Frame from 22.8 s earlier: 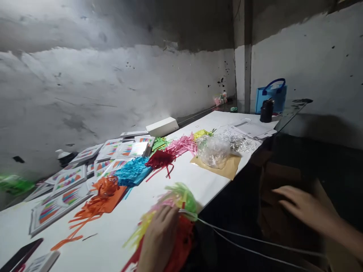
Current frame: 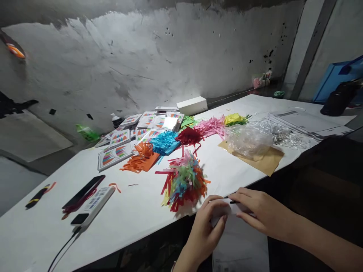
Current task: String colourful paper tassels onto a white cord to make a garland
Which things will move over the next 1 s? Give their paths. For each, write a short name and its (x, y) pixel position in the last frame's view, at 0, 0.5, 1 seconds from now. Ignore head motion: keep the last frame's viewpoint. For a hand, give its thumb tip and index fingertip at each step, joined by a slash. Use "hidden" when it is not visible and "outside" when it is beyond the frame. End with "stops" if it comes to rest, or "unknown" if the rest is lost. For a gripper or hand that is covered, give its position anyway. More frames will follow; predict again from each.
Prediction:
left hand: (225, 216)/(229, 207) (223, 217)/(232, 206) (225, 210)/(218, 189)
right hand: (239, 212)/(227, 204) (241, 209)/(236, 206) (236, 214)/(248, 214)

